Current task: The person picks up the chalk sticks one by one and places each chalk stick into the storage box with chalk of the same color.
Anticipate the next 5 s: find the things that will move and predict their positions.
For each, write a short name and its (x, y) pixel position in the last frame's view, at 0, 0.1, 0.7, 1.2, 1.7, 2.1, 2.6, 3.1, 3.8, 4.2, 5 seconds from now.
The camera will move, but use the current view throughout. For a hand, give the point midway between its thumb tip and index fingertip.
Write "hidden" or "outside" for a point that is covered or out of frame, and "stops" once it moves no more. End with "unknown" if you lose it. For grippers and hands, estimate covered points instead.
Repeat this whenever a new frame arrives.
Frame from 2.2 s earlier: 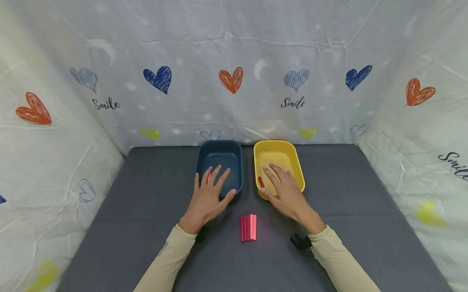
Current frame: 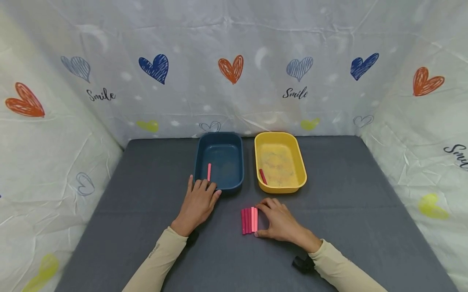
light pink chalk stick: (256, 220) (256, 219) (257, 212) (254, 199) (248, 185) (239, 172) (229, 161) (219, 162) (214, 169) (214, 171) (214, 172)
right hand: (241, 218) (241, 217) (242, 211) (240, 197) (233, 184) (226, 171) (215, 160) (205, 161) (201, 167) (201, 169) (208, 165)

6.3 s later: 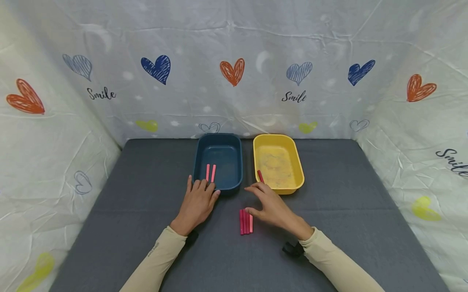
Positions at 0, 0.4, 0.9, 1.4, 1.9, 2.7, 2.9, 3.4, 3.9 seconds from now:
light pink chalk stick: (251, 221) (251, 221) (251, 221) (251, 221) (252, 220) (251, 208) (252, 201) (249, 185) (239, 172)
right hand: (232, 199) (234, 205) (239, 215) (238, 217) (238, 217) (238, 206) (237, 200) (235, 184) (225, 171)

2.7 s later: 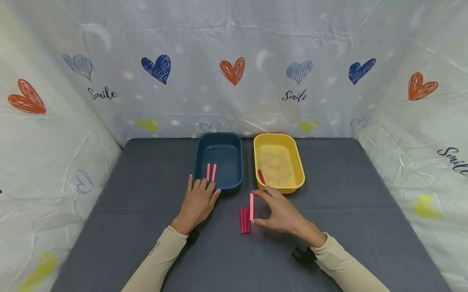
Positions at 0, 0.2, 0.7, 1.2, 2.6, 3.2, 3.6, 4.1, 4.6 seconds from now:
light pink chalk stick: (252, 207) (252, 200) (249, 184) (239, 171) (218, 167) (216, 169) (217, 172) stops
right hand: (238, 205) (237, 199) (235, 184) (226, 170) (206, 165) (203, 167) (204, 170) (202, 170) (205, 161)

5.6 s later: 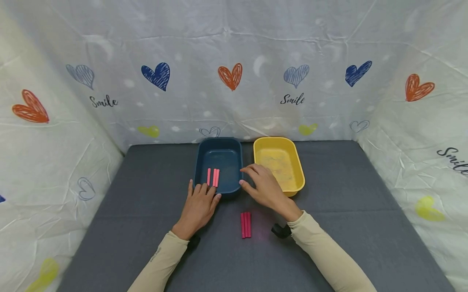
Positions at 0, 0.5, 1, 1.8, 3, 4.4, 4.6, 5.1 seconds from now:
dark pink chalk stick: (243, 225) (243, 225) (243, 225) (243, 225) (243, 225) (242, 226) (242, 225) (242, 214)
left hand: (205, 193) (205, 193) (205, 193) (205, 193) (221, 204) (230, 224) (229, 222) (229, 212)
right hand: (227, 175) (244, 180) (261, 182) (270, 191) stops

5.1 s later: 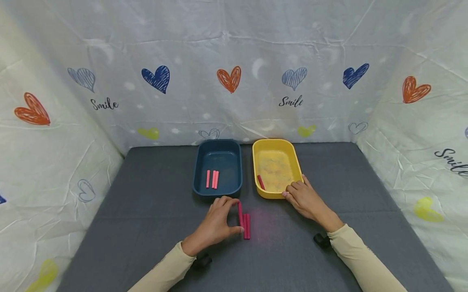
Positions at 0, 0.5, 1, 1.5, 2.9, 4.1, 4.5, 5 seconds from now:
dark pink chalk stick: (241, 215) (242, 201) (249, 185) (257, 175) (271, 167) (270, 174) (263, 177) (263, 177)
left hand: (228, 214) (229, 200) (237, 184) (243, 174) (258, 167) (258, 172) (257, 169) (251, 169)

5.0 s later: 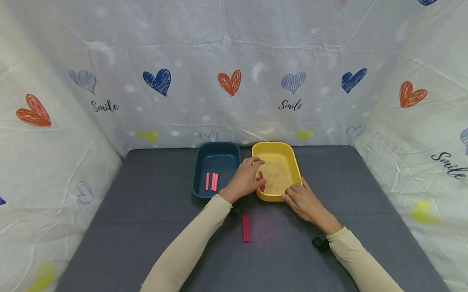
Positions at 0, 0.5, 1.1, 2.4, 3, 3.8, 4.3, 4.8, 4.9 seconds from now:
dark pink chalk stick: (244, 229) (244, 229) (244, 229) (244, 229) (245, 229) (242, 219) (242, 204) (245, 191) (247, 189)
left hand: (251, 171) (243, 177) (229, 188) (229, 218) (232, 225) (229, 218) (229, 203) (233, 190) (234, 188)

